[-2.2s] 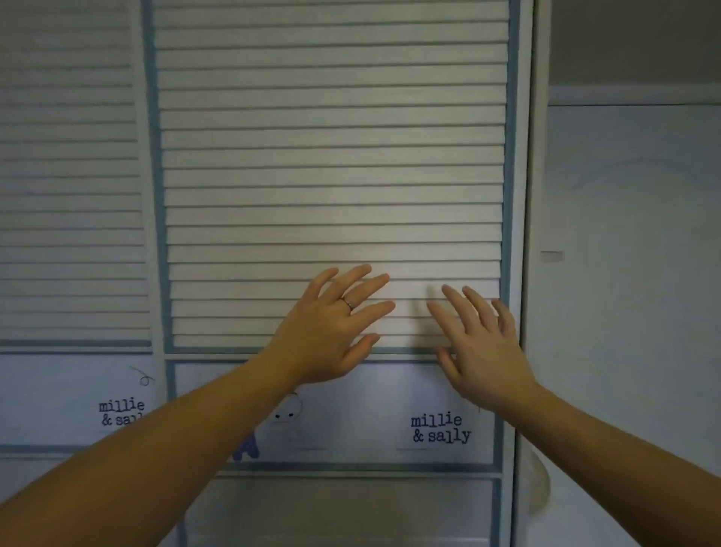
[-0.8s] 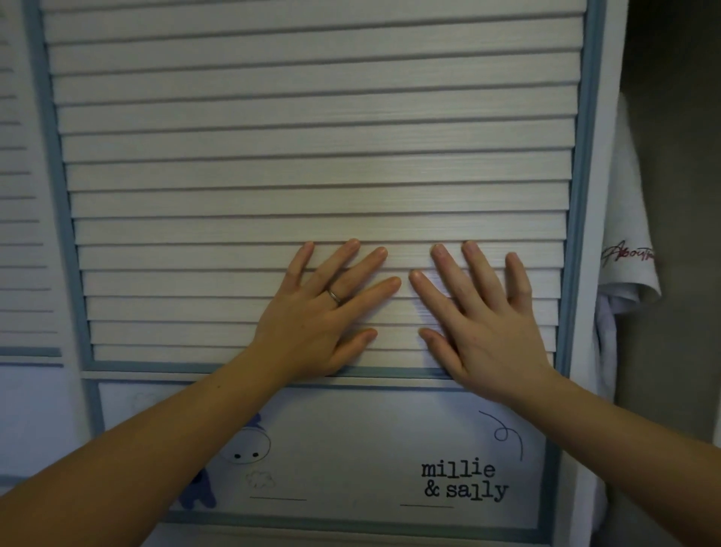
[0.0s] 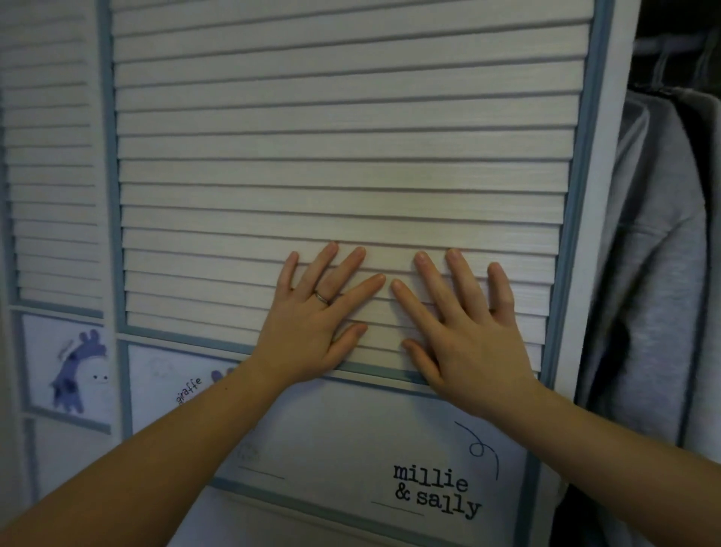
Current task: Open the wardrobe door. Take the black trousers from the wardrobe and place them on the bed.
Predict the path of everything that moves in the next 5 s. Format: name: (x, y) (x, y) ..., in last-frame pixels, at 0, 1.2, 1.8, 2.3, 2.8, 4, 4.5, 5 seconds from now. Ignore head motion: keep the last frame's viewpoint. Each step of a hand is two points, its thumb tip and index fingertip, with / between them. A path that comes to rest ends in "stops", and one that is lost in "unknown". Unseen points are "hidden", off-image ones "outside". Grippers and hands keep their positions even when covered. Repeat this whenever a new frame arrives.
white louvered sliding wardrobe door: (332, 242) (198, 240) (177, 234) (181, 196) (181, 196) hidden hidden hidden
black trousers on a wire hanger: hidden (477, 287) (477, 287) (477, 287) (477, 287) (534, 246) (520, 235) (635, 305)
left hand: (362, 314)/(373, 269) (185, 301)/(166, 261) (163, 299)/(143, 259) (188, 248)/(192, 240) (484, 196)/(473, 193) (529, 165)/(513, 162) (518, 140)/(499, 124) (643, 83)/(616, 40)
right hand: (408, 331)/(406, 274) (228, 327)/(210, 276) (195, 324)/(181, 272) (244, 273)/(225, 242) (556, 137)/(536, 128) (571, 89)/(568, 80) (581, 55)/(588, 54) outside

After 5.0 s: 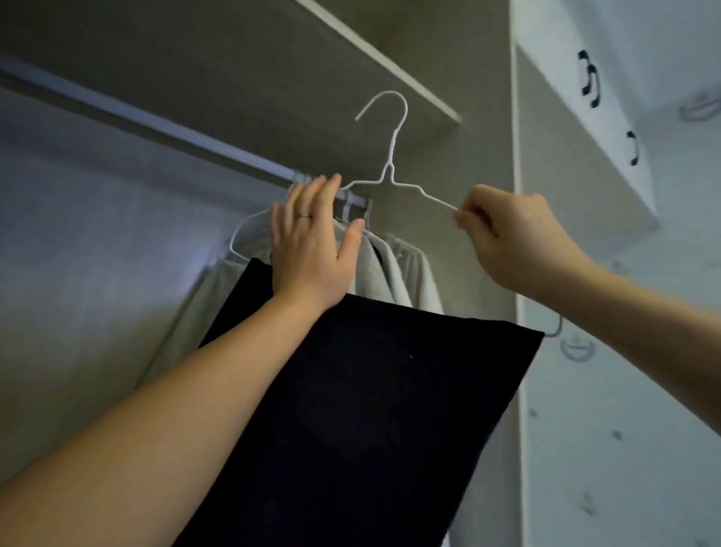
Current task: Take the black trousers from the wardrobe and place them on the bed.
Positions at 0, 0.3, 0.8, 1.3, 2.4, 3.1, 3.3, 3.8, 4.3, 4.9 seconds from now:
black trousers on a wire hanger: (360, 423) outside hidden hidden hidden hidden hidden hidden hidden hidden
left hand: (357, 219)/(337, 177) (575, 245)/(558, 223) unknown
right hand: (461, 209)/(470, 225) outside unknown

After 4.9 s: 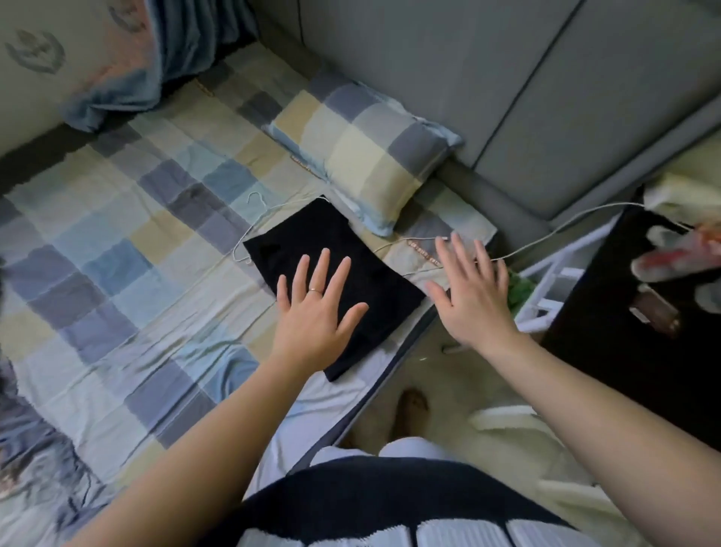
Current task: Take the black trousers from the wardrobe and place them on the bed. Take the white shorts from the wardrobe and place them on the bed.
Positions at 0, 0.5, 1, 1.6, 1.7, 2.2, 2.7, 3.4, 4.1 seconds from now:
left hand: (361, 299)/(346, 256) (715, 449)/outside outside unknown
right hand: (428, 278)/(440, 239) outside unknown

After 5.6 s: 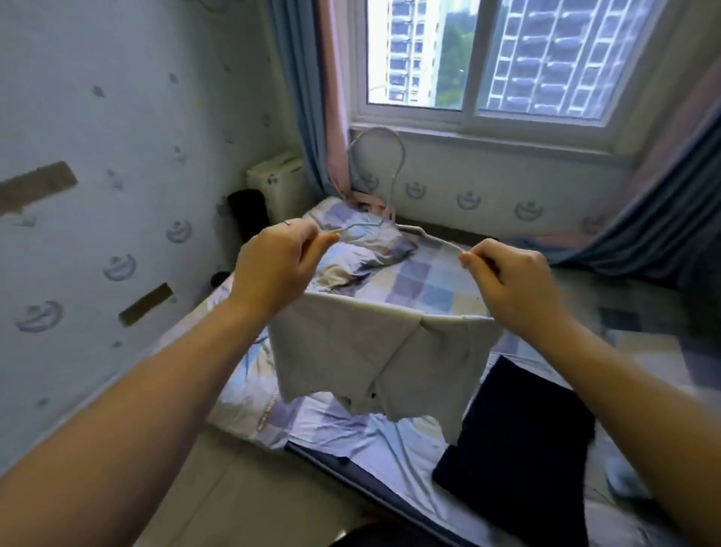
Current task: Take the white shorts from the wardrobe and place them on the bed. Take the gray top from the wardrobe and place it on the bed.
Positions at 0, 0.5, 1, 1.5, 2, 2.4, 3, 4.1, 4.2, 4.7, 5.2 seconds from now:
white shorts on a wire hanger: (377, 361) (499, 375) (522, 402) (515, 424) (517, 418) stops
left hand: (336, 231)/(306, 253) (489, 266)/(468, 276) (532, 318)/(515, 323) (528, 337)/(516, 340) (533, 349)/(528, 336) (536, 351)/(533, 335) (506, 348)/(516, 330) unknown
right hand: (463, 253)/(466, 266) (580, 290)/(582, 305) (604, 360)/(599, 363) (583, 372)/(579, 375) (581, 373)/(592, 371) (575, 374)/(588, 367) (536, 411)/(569, 412) unknown

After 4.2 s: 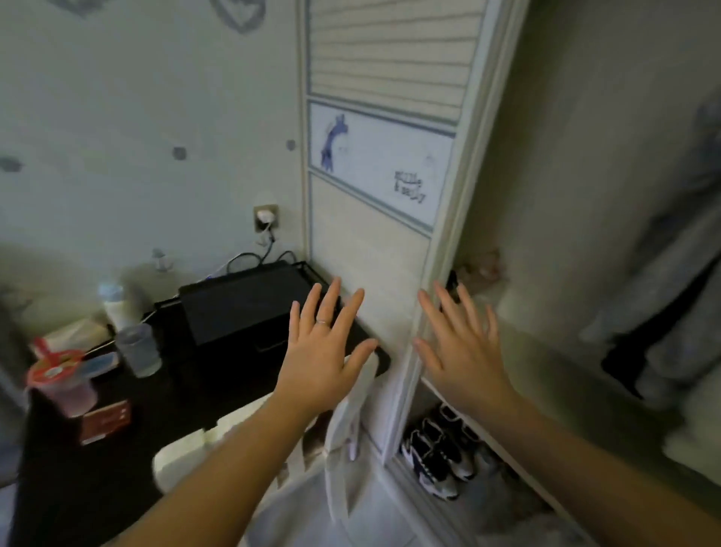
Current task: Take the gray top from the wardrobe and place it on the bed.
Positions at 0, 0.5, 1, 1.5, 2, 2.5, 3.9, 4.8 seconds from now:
left hand: (375, 336)/(360, 288) (657, 121)/(652, 67) outside outside outside outside unknown
right hand: (417, 337)/(423, 293) outside outside outside outside outside unknown

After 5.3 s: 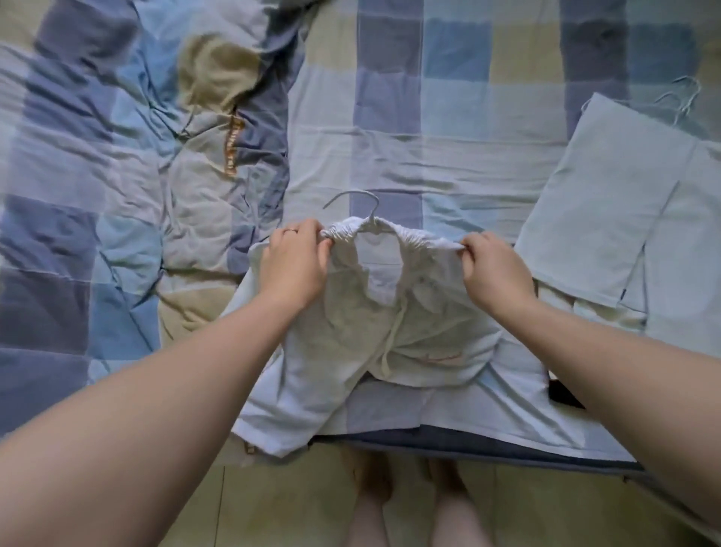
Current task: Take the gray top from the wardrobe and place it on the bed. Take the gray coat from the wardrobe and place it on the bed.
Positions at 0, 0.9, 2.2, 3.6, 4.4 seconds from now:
light gray drawstring top on a hanger: (366, 321) (348, 319) (348, 319) hidden hidden
left hand: (323, 240)/(315, 234) (355, 252)/(330, 220) unknown
right hand: (465, 250)/(461, 252) (441, 266)/(441, 226) unknown

